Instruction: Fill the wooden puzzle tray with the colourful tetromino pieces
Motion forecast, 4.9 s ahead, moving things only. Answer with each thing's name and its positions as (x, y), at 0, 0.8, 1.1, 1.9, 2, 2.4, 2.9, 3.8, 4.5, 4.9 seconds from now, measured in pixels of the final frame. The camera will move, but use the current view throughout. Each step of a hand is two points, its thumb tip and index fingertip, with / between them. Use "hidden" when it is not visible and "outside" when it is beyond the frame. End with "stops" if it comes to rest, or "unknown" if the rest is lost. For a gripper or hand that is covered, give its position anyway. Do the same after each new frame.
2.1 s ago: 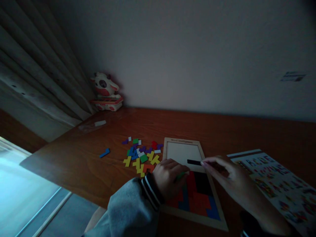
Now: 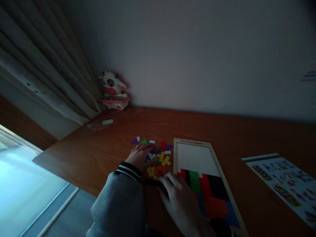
black straight bar piece: (155, 183) (154, 180) (154, 182) (148, 186) stops
blue stepped puzzle piece: (143, 159) (143, 159) (143, 159) (143, 159) (143, 159) (143, 159) (143, 160) (140, 146) (142, 152) (143, 150)
blue angular puzzle piece: hidden hidden (137, 153) (137, 150) (138, 149) (138, 149) (140, 149) (138, 143) (130, 144) (130, 144)
left hand: (157, 160)/(153, 148) (151, 157)/(149, 147) (141, 156)/(140, 150) (138, 153)/(139, 148) (139, 153)/(141, 147) (137, 153)/(141, 148) (140, 150)/(142, 148) (141, 146)/(143, 144) (133, 143)/(132, 146) (134, 143)/(134, 145)
right hand: (162, 188)/(157, 182) (162, 186)/(158, 180) (162, 187)/(157, 181) (149, 168)/(150, 164) (146, 165)/(149, 162) (148, 164)/(150, 159) (148, 164)/(149, 159) (138, 148)/(148, 144) (141, 154)/(142, 153) (144, 156)/(143, 149)

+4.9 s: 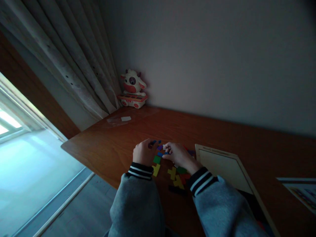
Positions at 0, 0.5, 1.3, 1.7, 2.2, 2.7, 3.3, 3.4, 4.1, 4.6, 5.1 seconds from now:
blue stepped puzzle piece: (166, 151) (190, 151) (258, 173) (265, 175) (265, 175) (228, 167) (211, 166) (211, 167) (210, 174) (211, 175) (221, 177)
blue angular puzzle piece: (153, 143) (164, 144) (217, 166) (216, 167) (207, 157) (200, 154) (199, 155) (200, 155) (201, 158) (202, 159) (220, 169)
left hand: (158, 143)/(156, 145) (170, 144)/(168, 146) (216, 168)/(217, 165) (214, 168)/(215, 167) (205, 160)/(207, 156) (199, 157)/(201, 153) (199, 157)/(201, 154) (198, 158)/(201, 154) (200, 160)/(202, 158) (200, 161)/(202, 158) (219, 173)/(221, 169)
right hand: (164, 157)/(163, 150) (191, 153)/(190, 152) (260, 178)/(251, 171) (270, 175)/(259, 165) (267, 172)/(250, 165) (223, 161)/(221, 151) (210, 163)/(206, 160) (212, 167)/(207, 164) (214, 176)/(206, 170) (214, 175)/(207, 171) (230, 171)/(223, 169)

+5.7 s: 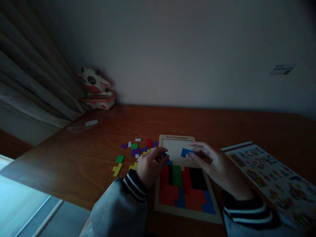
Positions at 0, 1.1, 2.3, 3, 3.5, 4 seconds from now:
orange U-shaped piece: hidden (148, 170) (148, 170) (148, 169) (153, 163) (162, 159)
left hand: (167, 157)/(166, 151) (134, 176)/(136, 165) (133, 165)/(138, 161) (140, 176)/(148, 168) (146, 168)/(154, 160) (159, 165)/(163, 157)
right hand: (191, 154)/(189, 147) (184, 152)/(186, 150) (191, 151)/(190, 147) stops

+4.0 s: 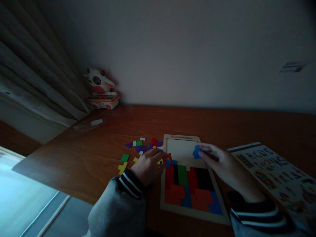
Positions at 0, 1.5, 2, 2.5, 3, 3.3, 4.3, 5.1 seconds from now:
blue angular puzzle piece: (197, 152) (202, 149) (204, 148) (196, 153) (207, 148) stops
orange U-shaped piece: (167, 158) (193, 153) (194, 152) (186, 159) (195, 154) stops
yellow T-shaped piece: hidden (145, 167) (149, 164) (162, 164) (172, 161) (184, 160) (191, 161) (190, 166)
left hand: (164, 164)/(168, 156) (145, 173)/(150, 165) (147, 170)/(155, 161) (164, 168)/(167, 162) (174, 164)/(175, 158) (193, 169)/(186, 157) (199, 184)/(193, 170) (197, 184)/(195, 178)
right hand: (199, 152)/(197, 145) (198, 152)/(196, 150) (201, 151)/(198, 149) (190, 157)/(189, 156) (202, 152)/(201, 149) (204, 151)/(202, 147) (204, 150)/(203, 148) (203, 152)/(202, 150)

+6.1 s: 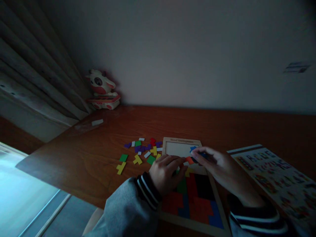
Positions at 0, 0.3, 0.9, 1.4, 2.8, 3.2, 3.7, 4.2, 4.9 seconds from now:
blue angular puzzle piece: (194, 151) (189, 157) (209, 152) (220, 154) (225, 153) (217, 155) (219, 149) (220, 150) (219, 152)
orange U-shaped piece: (188, 161) (184, 163) (199, 153) (207, 152) (209, 150) (203, 155) (193, 157) (202, 162) (206, 168)
yellow branched puzzle piece: (154, 151) (154, 151) (153, 152) (152, 153) (217, 173) (221, 175) stops
left hand: (185, 166)/(188, 160) (180, 161)/(179, 161) (154, 151)/(156, 149) (152, 153)/(158, 146) (201, 177)/(212, 179) (197, 161)/(198, 149) (195, 158)/(194, 157) (201, 168)/(202, 166) (206, 177)/(209, 174)
right hand: (193, 153)/(191, 155) (188, 162)/(186, 162) (205, 154)/(204, 153) (212, 154)/(212, 154) (217, 152)/(215, 152) (211, 156)/(208, 156) (214, 150)/(210, 150) (214, 151)/(210, 151) (213, 152)/(209, 153)

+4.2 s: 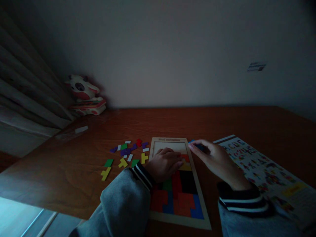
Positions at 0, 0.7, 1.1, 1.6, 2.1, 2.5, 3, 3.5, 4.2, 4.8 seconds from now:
blue angular puzzle piece: (196, 144) (196, 146) (196, 147) (191, 147) (169, 156) (164, 159) (164, 160) (175, 154) (177, 153) (170, 157)
orange U-shaped piece: (184, 158) (187, 163) (188, 163) (185, 164) stops
yellow long piece with side bump: (106, 173) (106, 173) (106, 173) (106, 173) (106, 173) (106, 173) (106, 173) hidden hidden (112, 162)
left hand: (181, 163)/(184, 161) (185, 171)/(188, 167) (187, 174)/(188, 171) (163, 155)/(167, 152) (164, 161)/(163, 149) (162, 163)/(163, 159) (163, 168)/(164, 161) (131, 157)/(129, 148) (141, 181)/(125, 159) (142, 159)/(143, 149)
right hand: (191, 146)/(190, 146) (190, 147)/(189, 148) (190, 147)/(189, 149) (188, 150)/(185, 149) (167, 159)/(166, 158) (162, 164)/(166, 164) (162, 162)/(165, 160) (177, 156)/(177, 152) (179, 155)/(179, 152) unknown

